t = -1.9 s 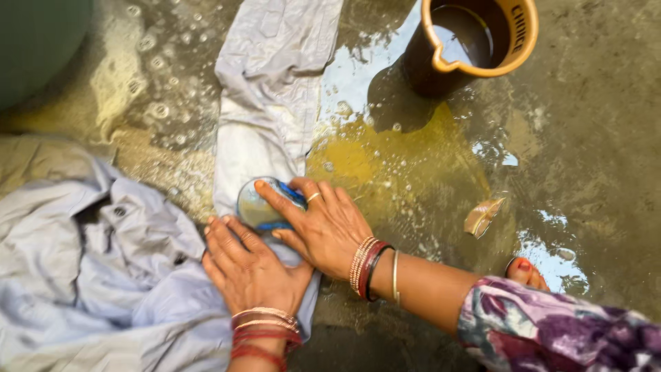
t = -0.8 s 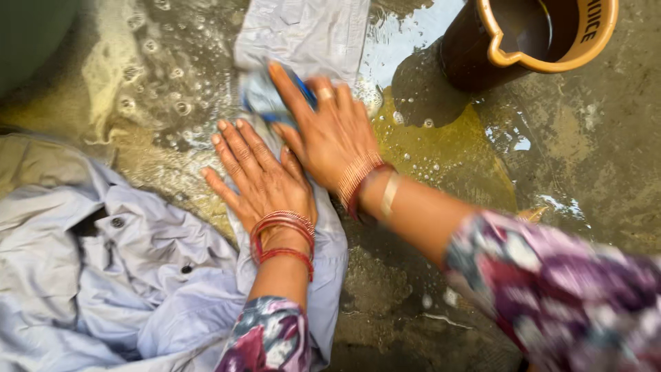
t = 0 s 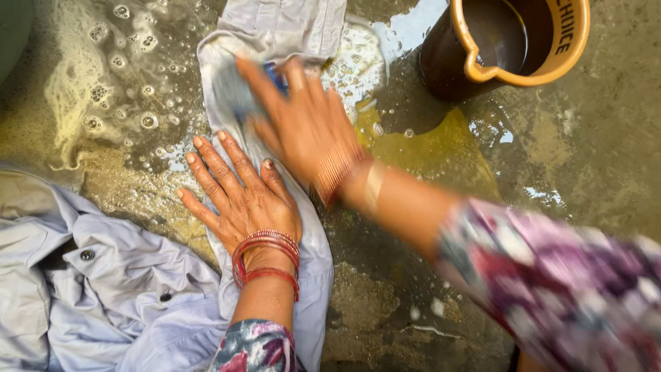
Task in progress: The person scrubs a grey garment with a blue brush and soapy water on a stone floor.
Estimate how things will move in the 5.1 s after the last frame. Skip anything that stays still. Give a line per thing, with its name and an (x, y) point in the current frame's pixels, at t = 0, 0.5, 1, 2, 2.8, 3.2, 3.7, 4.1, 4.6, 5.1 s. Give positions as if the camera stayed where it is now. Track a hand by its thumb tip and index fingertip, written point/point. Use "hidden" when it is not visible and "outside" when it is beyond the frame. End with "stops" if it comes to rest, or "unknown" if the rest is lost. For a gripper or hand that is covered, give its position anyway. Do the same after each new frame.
grey long-sleeved shirt: (165, 305) (160, 296) (161, 280) (218, 214) (254, 78) (288, 150) (292, 143) (293, 148) (292, 114) (315, 198)
blue scrub brush: (260, 98) (265, 91) (266, 75) (268, 31) (268, 23) (276, 49) (285, 41) (269, 33) outside (286, 80)
left hand: (266, 166)/(219, 135) (268, 168)/(222, 136) (268, 166)/(224, 135) (269, 119)/(227, 82) (271, 114)/(226, 76) (259, 81)/(211, 22) (255, 80)/(217, 25) (262, 69)/(221, 22) (270, 72)/(232, 36) (283, 142)/(252, 109)
right hand: (255, 124)/(245, 59) (261, 120)/(253, 54) (262, 106)/(255, 42) (259, 65)/outside (263, 64)/outside (262, 69)/outside (271, 56)/outside (262, 46)/outside outside (285, 121)/(275, 45)

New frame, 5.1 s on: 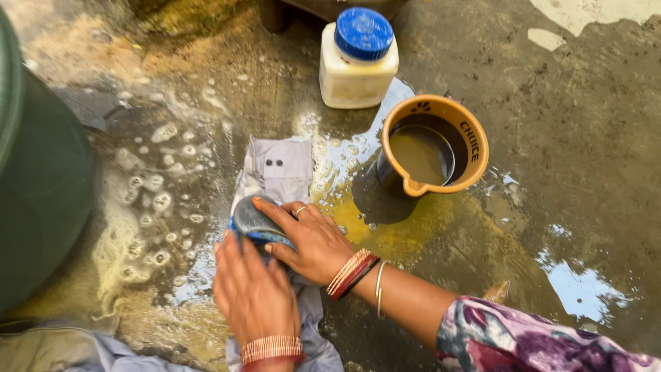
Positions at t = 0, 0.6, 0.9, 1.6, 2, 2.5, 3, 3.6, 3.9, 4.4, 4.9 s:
grey long-sleeved shirt: (306, 310) (254, 200) (242, 218) (233, 198) (226, 221) (221, 220) (228, 221) (226, 190) (238, 221) (180, 369) (210, 370)
blue scrub brush: (266, 224) (271, 237) (236, 170) (255, 225) (230, 189) (224, 184) (220, 177) (250, 218) (217, 165) (311, 224) (347, 239)
left hand: (272, 267)/(244, 245) (279, 267)/(248, 244) (294, 254)/(243, 233) (296, 259)/(239, 239) (302, 257)/(242, 236) (312, 263)/(240, 233) (320, 264)/(239, 233) (318, 263)/(243, 230) (333, 261)/(241, 232) (281, 341)/(255, 295) outside/(267, 352)
right hand: (269, 254)/(255, 203) (268, 251)/(253, 203) (241, 197)/(223, 156) (256, 242)/(235, 197) (239, 213)/(216, 172) (231, 210)/(207, 168) (227, 204)/(204, 163) (251, 231)/(228, 189) (228, 191)/(206, 148) (313, 246)/(293, 198) (307, 332)/(304, 319)

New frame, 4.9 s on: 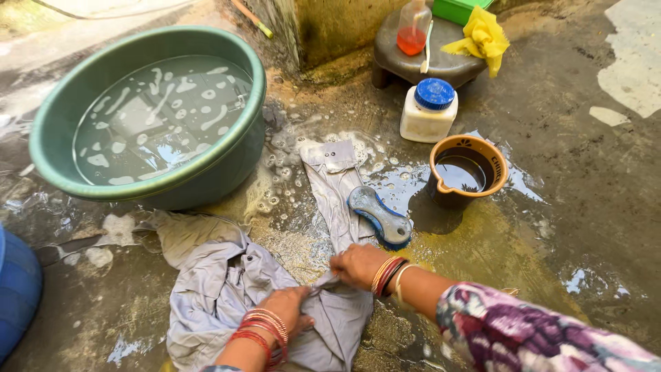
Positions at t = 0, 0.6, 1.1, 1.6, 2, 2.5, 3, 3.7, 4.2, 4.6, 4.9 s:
grey long-sleeved shirt: (268, 284) (267, 309) (285, 292) (311, 245) (306, 261) (315, 224) (295, 258) (222, 266) (139, 316) (236, 295) (295, 255)
left hand: (309, 323)/(306, 289) (240, 324)/(245, 310) (274, 214)/(265, 191) (247, 277)/(229, 243) (262, 213)/(249, 207) (229, 172)/(216, 177) (241, 188)/(237, 202) (19, 153)/(36, 188) outside/(19, 216) (195, 249)/(199, 251) (296, 259)/(284, 246)
right hand: (339, 276)/(337, 270) (416, 185)/(418, 180) (307, 234)/(295, 229) (392, 120)/(388, 124) (339, 203)/(350, 200) (288, 214)/(292, 222) (249, 175)/(261, 180) (280, 269)/(292, 266) (190, 250)/(207, 219) (344, 105)/(342, 103) (350, 129)/(353, 127)

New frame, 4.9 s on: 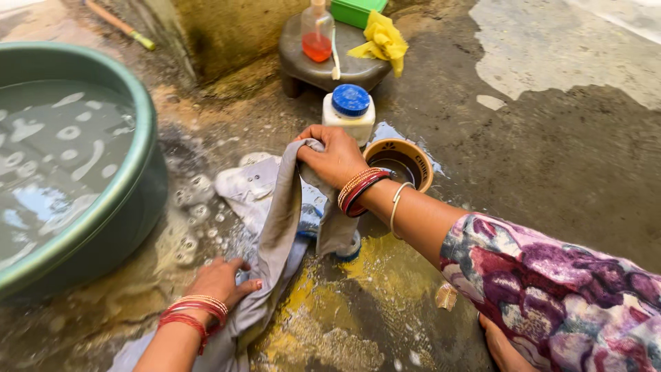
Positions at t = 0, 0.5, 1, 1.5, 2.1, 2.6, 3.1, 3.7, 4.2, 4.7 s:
grey long-sleeved shirt: (253, 284) (279, 262) (286, 300) (274, 309) (169, 286) (209, 283) (195, 278) (233, 298) (198, 281) (218, 283)
left hand: (255, 286)/(241, 274) (295, 324)/(274, 326) (281, 282)/(282, 282) (262, 288)/(258, 294) (126, 230)/(144, 238) (198, 241)/(191, 243) (173, 208)/(167, 198) (226, 264)/(225, 244) (172, 261)/(148, 226) (282, 284)/(269, 243)
right hand: (297, 147)/(300, 145) (299, 172)/(299, 166) (278, 147)/(279, 143) (327, 127)/(324, 124) (350, 122)/(357, 125) (251, 236)/(257, 235) (240, 218)/(251, 221) (258, 225)/(267, 231) (264, 122)/(264, 124) (297, 151)/(304, 139)

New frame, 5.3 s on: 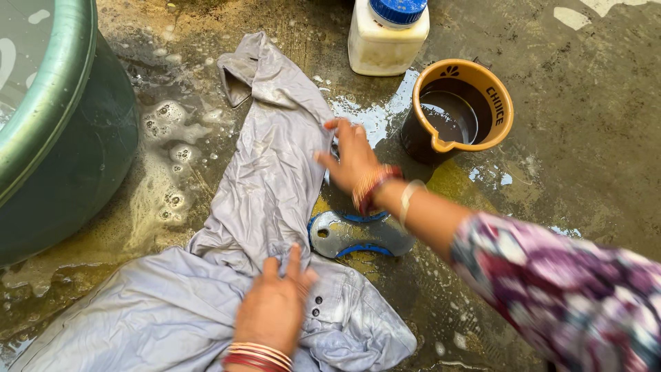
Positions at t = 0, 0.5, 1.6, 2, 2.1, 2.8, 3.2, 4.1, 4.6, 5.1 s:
grey long-sleeved shirt: (227, 274) (204, 311) (191, 319) (202, 299) (189, 302) (197, 310) (203, 300) (198, 300) (196, 299) (196, 317)
blue scrub brush: (360, 235) (354, 229) (228, 225) (225, 156) (227, 183) (247, 208) (258, 237) (276, 256) (282, 257) (280, 251)
left hand: (311, 281)/(288, 240) (285, 266)/(200, 239) (292, 277)/(198, 249) (310, 285)/(202, 254) (309, 282)/(205, 253) (306, 282)/(202, 249) (296, 282)/(205, 247) (295, 288)/(206, 250) (296, 293)/(208, 252) (296, 278)/(207, 249)
right hand: (322, 162)/(332, 131) (357, 249)/(337, 197) (243, 249)/(206, 214) (227, 178)/(204, 137) (238, 213)/(208, 175) (256, 230)/(224, 192) (260, 252)/(226, 213) (274, 273)/(233, 237) (282, 279)/(245, 242) (271, 270)/(240, 234)

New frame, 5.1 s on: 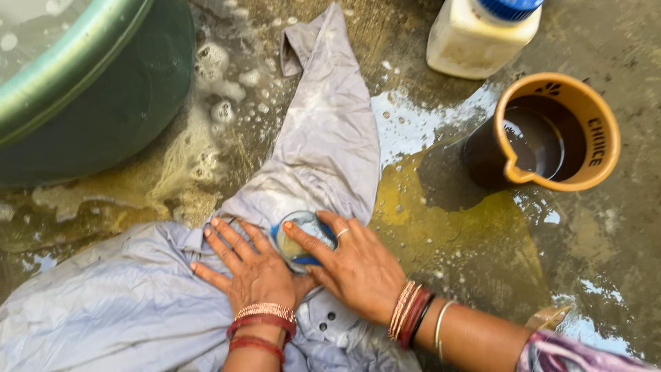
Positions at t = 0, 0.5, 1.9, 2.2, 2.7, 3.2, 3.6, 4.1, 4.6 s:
grey long-sleeved shirt: (212, 284) (203, 298) (207, 304) (203, 300) (212, 316) (211, 319) (213, 311) (210, 303) (208, 308)
blue scrub brush: (312, 245) (280, 205) (246, 179) (291, 218) (302, 238) (307, 245) (283, 216) (262, 198) (261, 198)
left hand: (318, 272)/(238, 218) (274, 231)/(238, 202) (277, 238)/(233, 209) (277, 227)/(238, 204) (275, 245)/(239, 213) (279, 249)/(239, 216) (280, 243)/(241, 213) (271, 237)/(234, 206) (270, 243)/(239, 211)
right hand: (298, 261)/(276, 216) (282, 231)/(259, 187) (240, 209)/(223, 161) (294, 242)/(271, 202) (298, 256)/(278, 217) (297, 264)/(281, 220) (279, 241)/(263, 200) (260, 222)/(244, 181) (265, 223)/(245, 182)

